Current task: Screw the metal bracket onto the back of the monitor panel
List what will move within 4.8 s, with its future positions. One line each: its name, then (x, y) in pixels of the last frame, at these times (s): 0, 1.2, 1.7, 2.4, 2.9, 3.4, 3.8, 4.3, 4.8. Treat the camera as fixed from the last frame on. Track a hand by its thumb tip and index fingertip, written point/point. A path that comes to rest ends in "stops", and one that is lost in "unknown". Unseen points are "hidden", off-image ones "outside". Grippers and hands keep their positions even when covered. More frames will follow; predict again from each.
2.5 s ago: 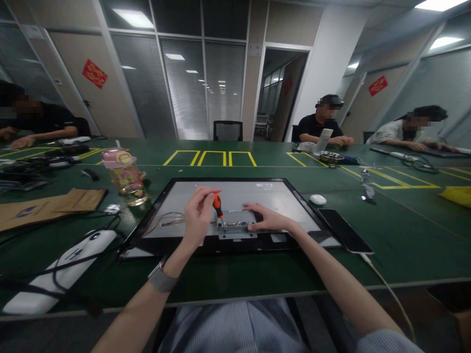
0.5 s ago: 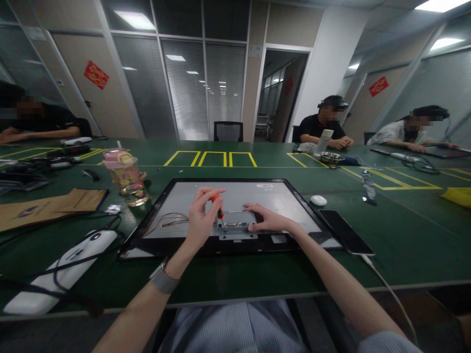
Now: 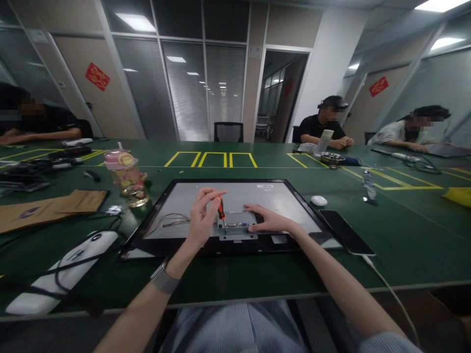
left hand: (218, 199)/(225, 193) (211, 194)/(221, 189) (212, 192)/(220, 189) (218, 194)/(222, 189) (218, 194)/(221, 190) (214, 193)/(220, 190) (213, 192)/(219, 189) (214, 192)/(219, 184) (215, 193)/(220, 188)

